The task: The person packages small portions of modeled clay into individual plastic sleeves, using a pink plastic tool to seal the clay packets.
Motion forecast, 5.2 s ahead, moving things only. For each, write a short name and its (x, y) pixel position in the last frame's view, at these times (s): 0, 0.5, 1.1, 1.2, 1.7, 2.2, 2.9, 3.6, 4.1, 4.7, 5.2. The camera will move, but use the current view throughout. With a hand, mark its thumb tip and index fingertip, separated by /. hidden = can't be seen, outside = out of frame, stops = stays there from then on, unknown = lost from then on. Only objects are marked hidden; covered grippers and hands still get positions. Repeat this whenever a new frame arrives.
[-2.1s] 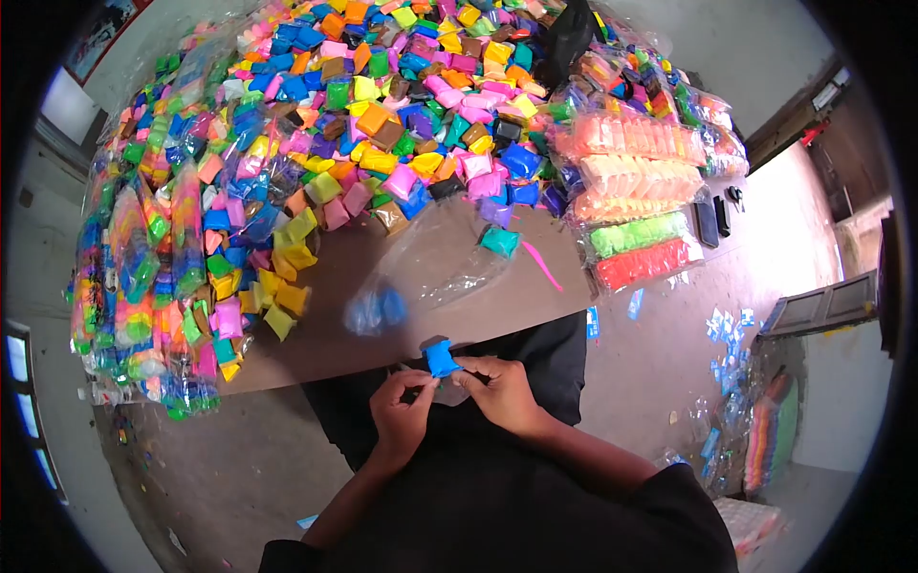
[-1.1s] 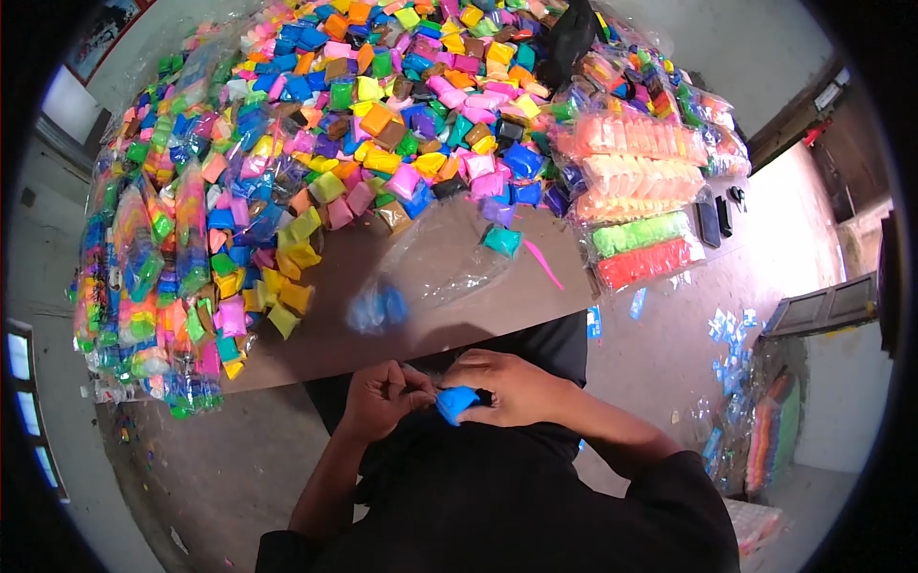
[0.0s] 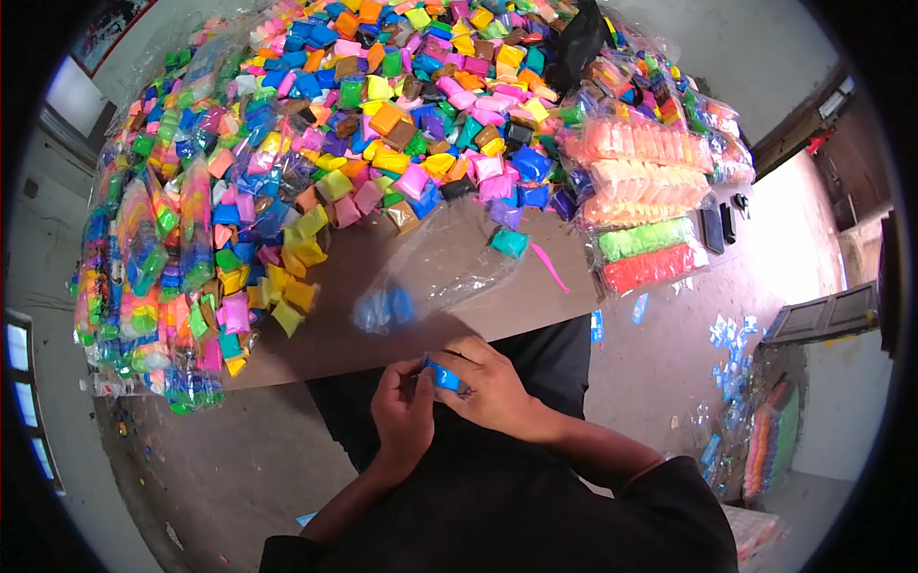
small sky-blue clay packet: (445, 377) (435, 360) (424, 273) (416, 292) (414, 295) stops
royal-blue clay packet: (270, 218) (270, 218) (270, 218) (270, 218) (270, 218) (270, 218) (250, 290) (302, 344) (421, 365) (455, 372) (457, 373)
crumpled clear plastic sleeve: hidden hidden hidden hidden (251, 153) (251, 153) (263, 227) (356, 249) stops
left hand: (431, 374)/(424, 363) (427, 366)/(423, 348) (370, 344)/(334, 316) (385, 338)/(339, 298) (399, 327)/(356, 289) (272, 246)/(255, 250) (255, 290)/(256, 300) (284, 336)/(299, 324) (403, 371)/(403, 350) (451, 377)/(448, 360) (437, 357)/(467, 363)
right hand: (441, 384)/(435, 356) (437, 381)/(427, 346) (421, 290)/(425, 257) (413, 301)/(406, 265) (410, 306)/(405, 278) (410, 304)/(415, 267) (459, 365)/(453, 346) (416, 397)/(409, 381) (426, 386)/(427, 348) (468, 380)/(474, 371) (465, 368)/(466, 366)

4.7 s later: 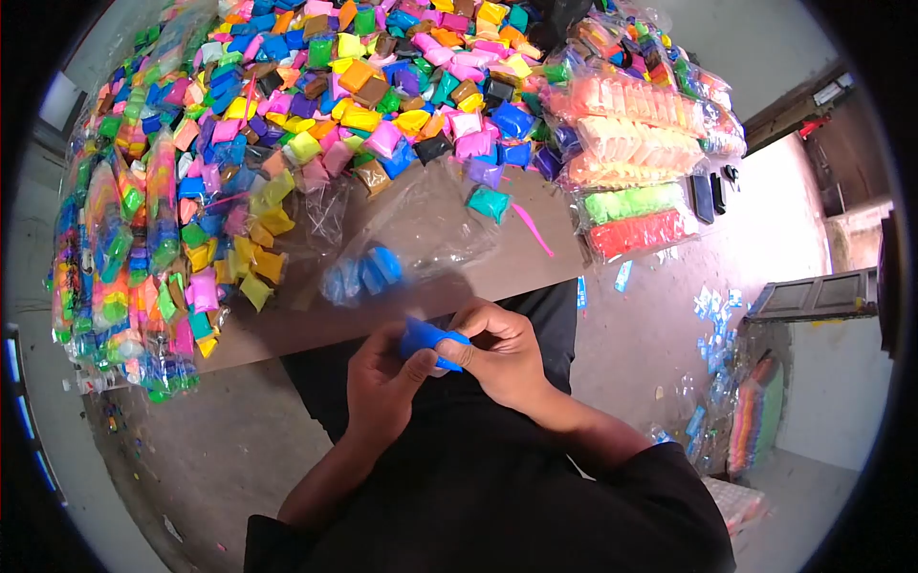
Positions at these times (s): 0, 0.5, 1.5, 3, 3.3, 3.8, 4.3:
royal-blue clay packet: (430, 344) (432, 345) (429, 348) (415, 338) (412, 331) (411, 341) (420, 341)
left hand: (426, 349)/(422, 331) (410, 328)/(443, 334) (414, 341)/(415, 314) (404, 335)/(410, 316) (405, 331)/(411, 314) (416, 340)/(416, 330) (399, 332)/(414, 334)
right hand: (445, 352)/(451, 342) (440, 339)/(442, 337) (434, 325)/(448, 329) (428, 328)/(434, 332) (437, 329)/(434, 335) (442, 325)/(434, 313) (424, 336)/(428, 340)

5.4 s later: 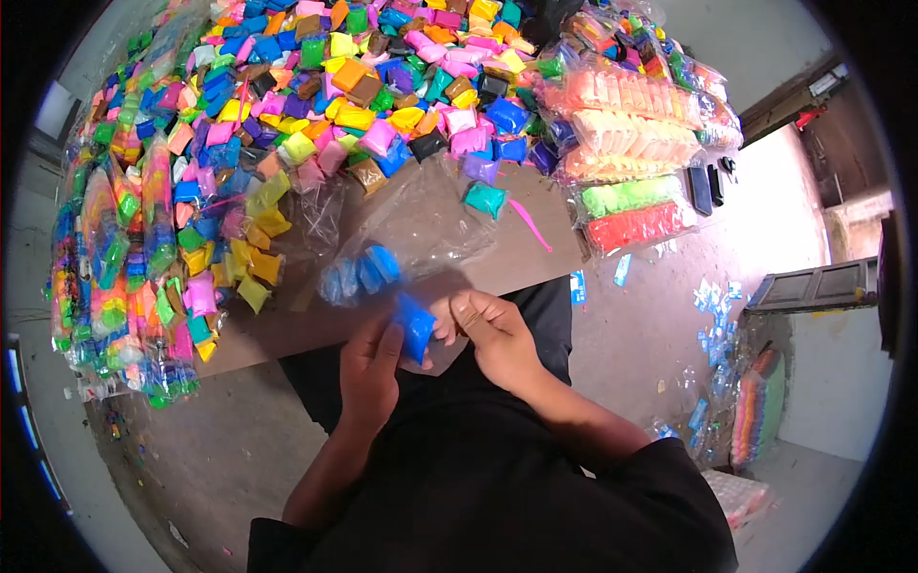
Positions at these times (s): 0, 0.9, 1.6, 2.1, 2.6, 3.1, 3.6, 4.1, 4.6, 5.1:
royal-blue clay packet: (415, 328) (421, 340) (422, 326) (434, 340) (438, 348) (443, 359) (415, 358) (418, 360) stops
pink plastic tool: (528, 223) (528, 223) (528, 223) (528, 223) (528, 223) (521, 226) (478, 301) (428, 355) (424, 359) (420, 369)
left hand: (395, 326)/(411, 312) (420, 352)/(409, 334) (404, 350)/(396, 323) (426, 351)/(422, 340) (442, 358)/(431, 344) (466, 374)/(469, 345) (438, 388)/(431, 365) (441, 384)/(443, 346) stops
right hand: (453, 304)/(440, 320) (439, 347)/(435, 323) (439, 346)/(432, 298) (445, 339)/(442, 327) (520, 234)/(521, 234) (523, 223)/(528, 220) (489, 304)/(488, 300) (446, 362)/(439, 346) (444, 364)/(434, 350) (443, 374)/(431, 361)

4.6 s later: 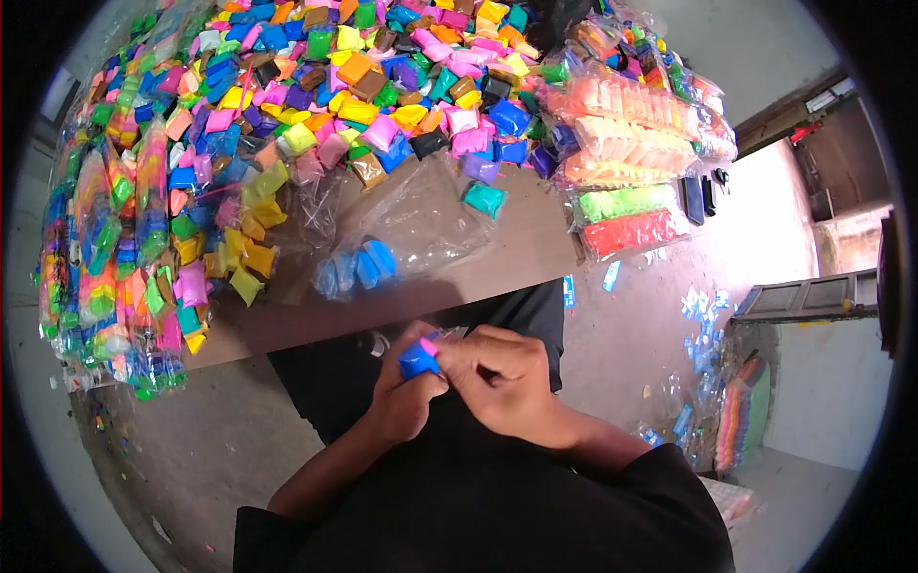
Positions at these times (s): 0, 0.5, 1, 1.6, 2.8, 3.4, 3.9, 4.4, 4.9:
royal-blue clay packet: (419, 360) (418, 361) (423, 361) (421, 356) (419, 353) (419, 350) (428, 351) (425, 342) (431, 357)
pink plastic tool: (436, 352) (432, 362) (447, 357) (446, 378) (454, 328) (441, 298) (436, 323) (468, 333) (467, 322)
left hand: (440, 379)/(439, 351) (435, 384)/(441, 348) (436, 394)/(448, 357) (440, 393)/(444, 355) (433, 395)/(443, 352) (408, 332)/(432, 337) (403, 319)/(435, 316) (434, 357)/(402, 302) (454, 375)/(435, 351)
right hand: (446, 360)/(436, 346) (445, 370)/(433, 357) (455, 356)/(441, 343) (447, 373)/(436, 366) (458, 331)/(445, 319) (451, 309)/(438, 295) (444, 365)/(428, 335) (456, 355)/(453, 342) (468, 346)/(459, 341)

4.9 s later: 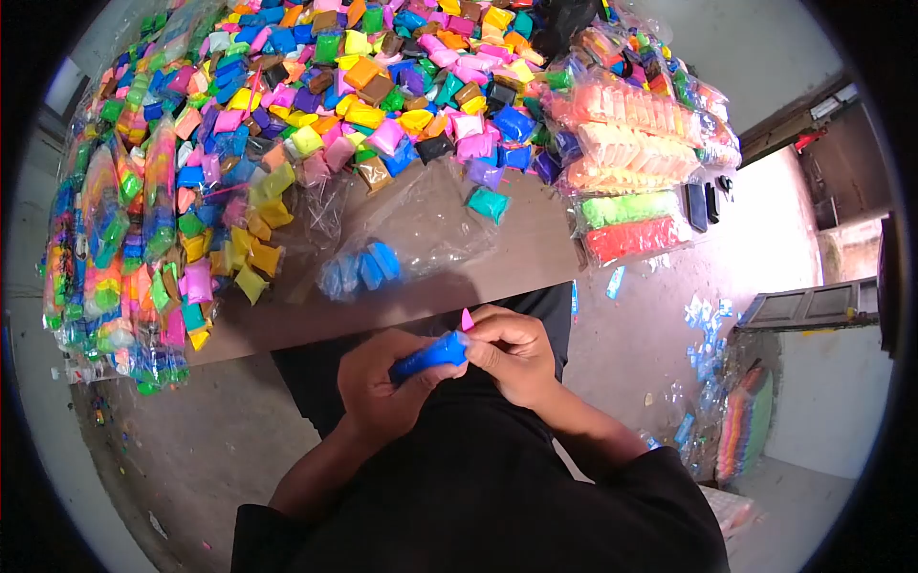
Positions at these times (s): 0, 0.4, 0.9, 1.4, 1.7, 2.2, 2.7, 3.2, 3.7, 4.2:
royal-blue clay packet: (430, 357) (423, 336) (435, 328) (439, 328) (431, 337) (435, 329) (441, 328) (421, 332) (427, 346) (181, 210)
pink plastic tool: (466, 322) (465, 303) (520, 214) stops
left hand: (453, 375)/(435, 351) (442, 344)/(432, 335) (414, 319)/(421, 334) (441, 337)/(434, 315) (431, 339)/(423, 323) (420, 322)/(425, 327) (402, 324)/(412, 329) (430, 344)/(423, 325) (420, 348)/(414, 344) (155, 216)/(152, 213)
right hand: (467, 347)/(458, 341) (462, 324)/(453, 316) (488, 274)/(488, 255) (451, 331)/(451, 325) (447, 340)/(445, 334) (441, 323)/(438, 329) (450, 332)/(446, 319) (452, 345)/(441, 319) (436, 345)/(441, 340) (426, 365)/(423, 356)

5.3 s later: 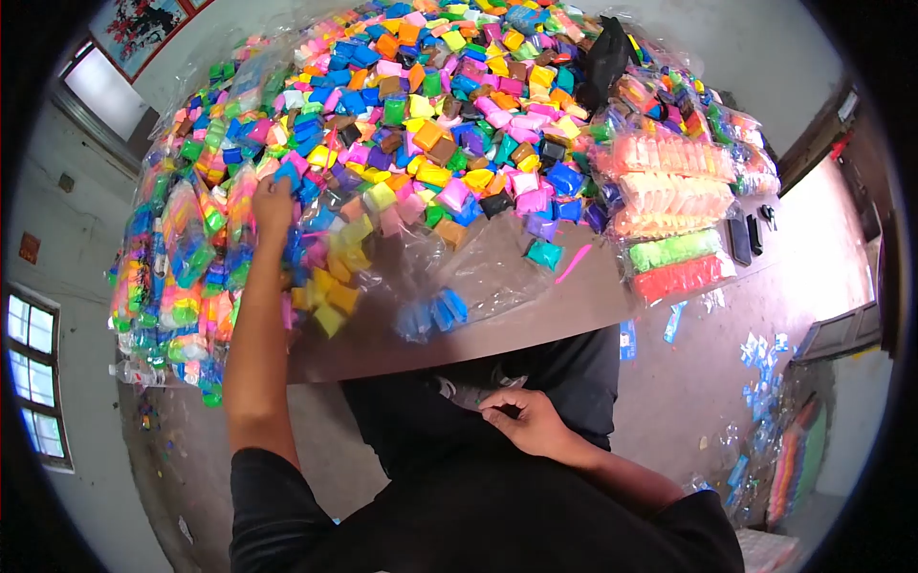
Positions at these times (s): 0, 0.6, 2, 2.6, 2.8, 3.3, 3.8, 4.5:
light-blue clay packet: (287, 176) (467, 359) (498, 383) (501, 387) (497, 383) (501, 392) (496, 383) (512, 371)
left hand: (290, 178)/(289, 183) (466, 360)/(473, 354) (512, 383)/(506, 373) (515, 391)/(509, 377) (512, 386)/(504, 370) (489, 360)/(505, 369) (482, 357)/(497, 355) (484, 354)/(482, 354)
right hand: (487, 414)/(483, 407) (498, 357)/(493, 340) (516, 376)/(518, 368) (525, 378)/(524, 372) (528, 372)/(526, 371) (526, 348)/(522, 350) (515, 366)/(508, 360) (521, 352)/(517, 349)

